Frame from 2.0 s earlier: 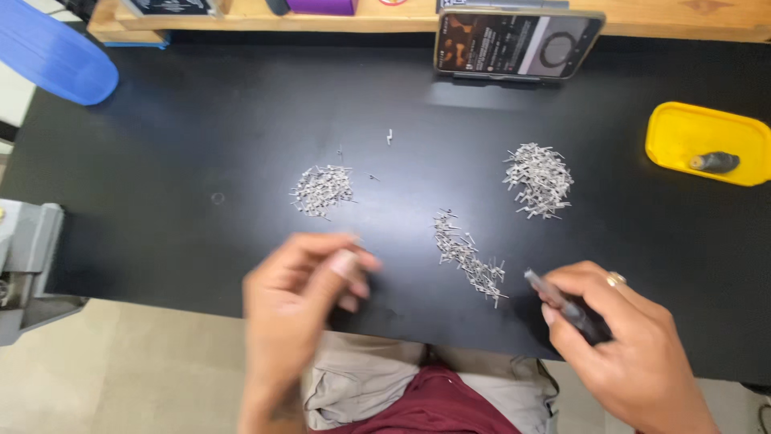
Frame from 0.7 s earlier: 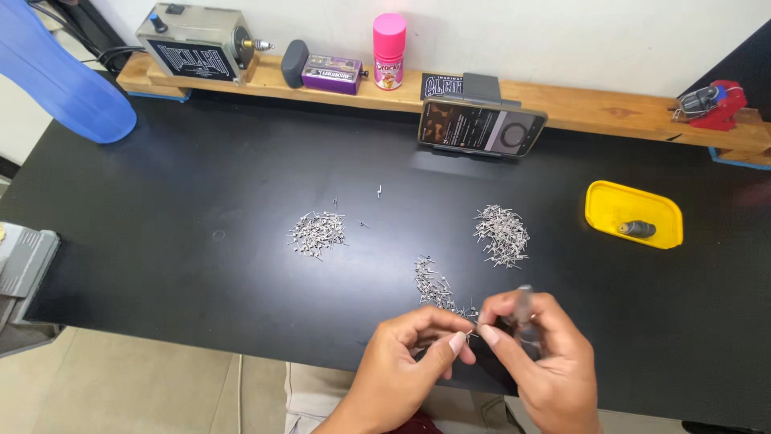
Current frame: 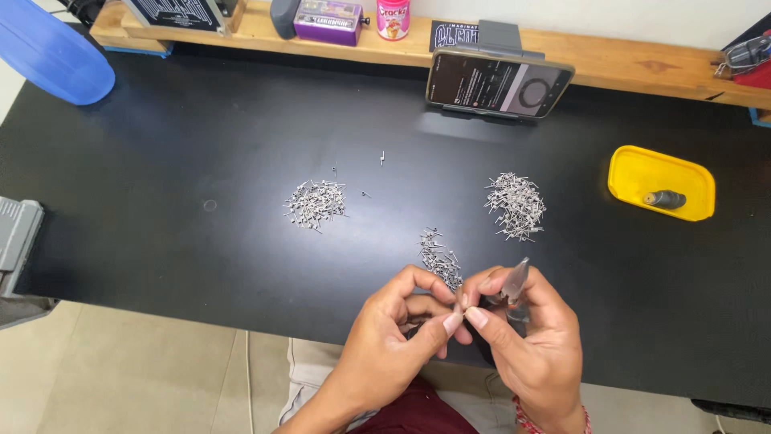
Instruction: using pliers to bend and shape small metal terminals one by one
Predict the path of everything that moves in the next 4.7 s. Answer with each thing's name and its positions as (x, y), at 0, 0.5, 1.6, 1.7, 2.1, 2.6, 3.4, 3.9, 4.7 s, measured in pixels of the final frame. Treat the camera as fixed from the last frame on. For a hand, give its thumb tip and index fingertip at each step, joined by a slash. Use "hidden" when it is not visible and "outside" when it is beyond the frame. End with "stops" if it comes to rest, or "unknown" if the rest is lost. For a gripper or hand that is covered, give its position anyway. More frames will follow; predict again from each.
black-handled pliers: (511, 293) (466, 317) (455, 318) (453, 318) (459, 327) (458, 332) (454, 347) (507, 325) (493, 293)
black-handled bending jig: (419, 328) (394, 332) (379, 313) (376, 313) (380, 329) (383, 331) (382, 354) (352, 329) (387, 322)
small metal terminal: (463, 312) (424, 281) (412, 288) (410, 287) (416, 297) (416, 309) (411, 329) (377, 295) (363, 183)
left hand: (457, 316)/(446, 306) (412, 291)/(421, 289) (413, 303)/(418, 283) (411, 303)/(414, 283) (410, 310)/(409, 304) (411, 323)/(404, 319) (403, 326)/(415, 312) (367, 298)/(371, 291) (417, 313)/(425, 297)
right hand: (473, 312)/(488, 296) (454, 324)/(447, 301) (449, 330)/(439, 301) (448, 330)/(437, 301) (450, 335)/(440, 309) (455, 338)/(437, 312) (445, 347)/(432, 330) (491, 323)/(487, 307) (497, 301)/(489, 284)

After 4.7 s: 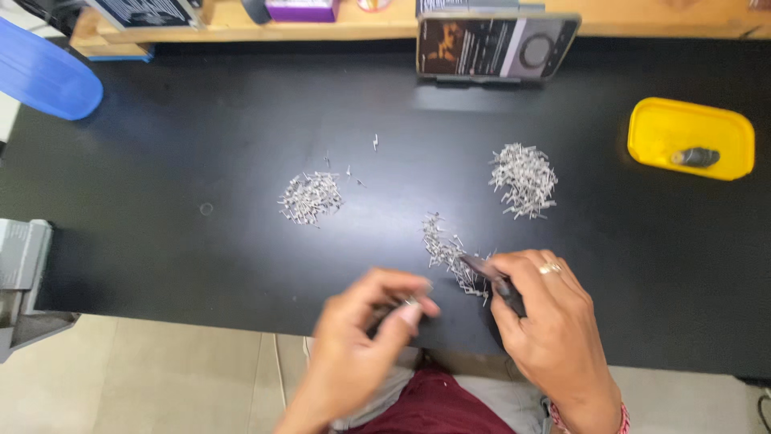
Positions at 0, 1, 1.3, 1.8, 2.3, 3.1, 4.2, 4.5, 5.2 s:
black-handled pliers: (496, 280) (522, 306) (512, 317) (475, 318) (475, 319) (466, 321) (471, 335) (502, 316) (508, 271)
black-handled bending jig: (383, 319) (435, 332) (408, 332) (403, 339) (397, 330) (385, 314) (393, 351) (375, 339) (361, 287)
small metal terminal: hidden (470, 314) (429, 281) (428, 290) (427, 289) (413, 291) (417, 311) (401, 292) (353, 190)
left hand: (414, 308)/(422, 290) (465, 325)/(461, 298) (422, 294)/(427, 291) (414, 299)/(418, 301) (425, 310)/(438, 282) (418, 313)/(410, 292) (410, 322)/(410, 321) (385, 304)/(395, 300) (381, 293)/(381, 264)
right hand: (501, 288)/(492, 270) (481, 319)/(496, 302) (487, 326)/(483, 300) (466, 322)/(451, 295) (467, 326)/(455, 296) (463, 329)/(447, 301) (467, 341)/(445, 312) (487, 323)/(482, 299) (523, 274)/(502, 260)

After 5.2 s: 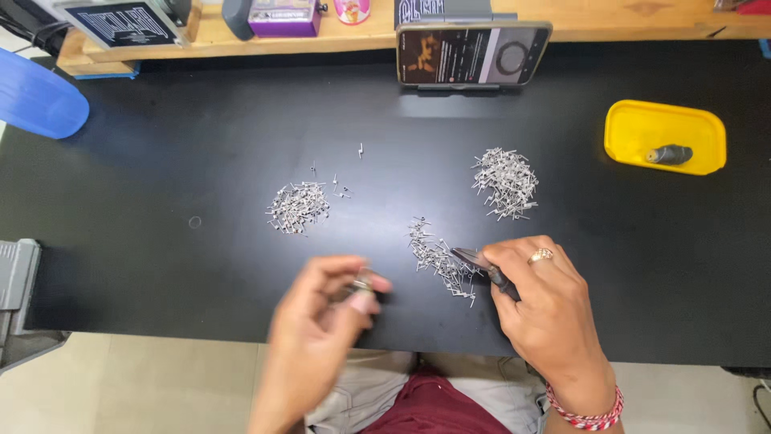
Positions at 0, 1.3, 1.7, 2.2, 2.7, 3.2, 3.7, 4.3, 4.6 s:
black-handled pliers: (490, 270) (468, 321) (461, 322) (462, 316) (461, 324) (456, 353) (493, 330) (475, 291) (467, 273)
black-handled bending jig: (347, 292) (364, 351) (370, 355) (356, 324) (361, 335) (366, 378) (354, 357) (309, 301) (369, 316)
small metal terminal: hidden (406, 286) (411, 292) (407, 284) (410, 297) (410, 341) (385, 319) (262, 103) (262, 103)
left hand: (367, 297)/(366, 268) (375, 304)/(383, 301) (386, 316)/(400, 291) (392, 313)/(385, 287) (403, 325)/(387, 310) (382, 335)/(412, 313) (357, 326)/(365, 320) (338, 287)/(335, 237) (398, 309)/(404, 275)
right hand: (505, 272)/(484, 260) (457, 325)/(434, 296) (449, 324)/(427, 302) (461, 327)/(439, 300) (457, 329)/(430, 310) (459, 341)/(434, 334) (491, 331)/(466, 309) (495, 290)/(467, 282) (487, 281)/(466, 267)

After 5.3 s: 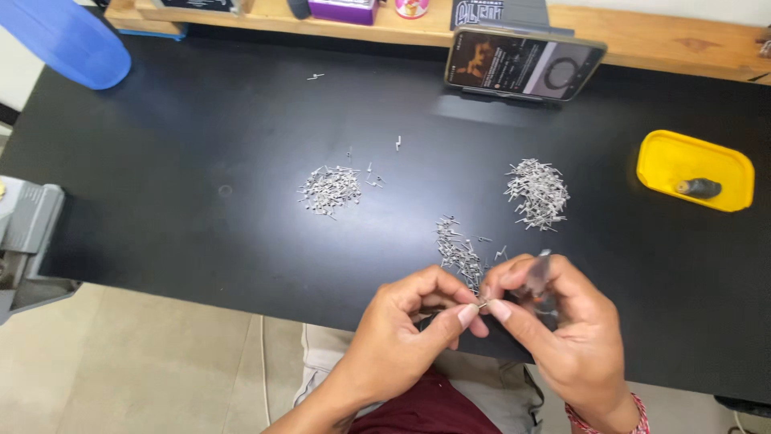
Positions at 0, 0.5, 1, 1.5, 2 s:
black-handled pliers: (537, 282) (529, 309) (493, 307) (493, 306) (496, 322)
black-handled bending jig: (430, 318) (433, 315) (417, 325) (405, 298) (415, 316)
small metal terminal: (483, 305) (479, 300) (447, 279) (441, 274) (446, 297)
left hand: (472, 310)/(468, 313) (469, 309)/(470, 298) (437, 285)/(442, 282) (441, 290)/(447, 268) (437, 310)/(431, 306)
right hand: (494, 302)/(510, 294) (494, 310)/(497, 300) (490, 314)/(470, 294) (491, 318)/(478, 290) (492, 328)/(471, 306)

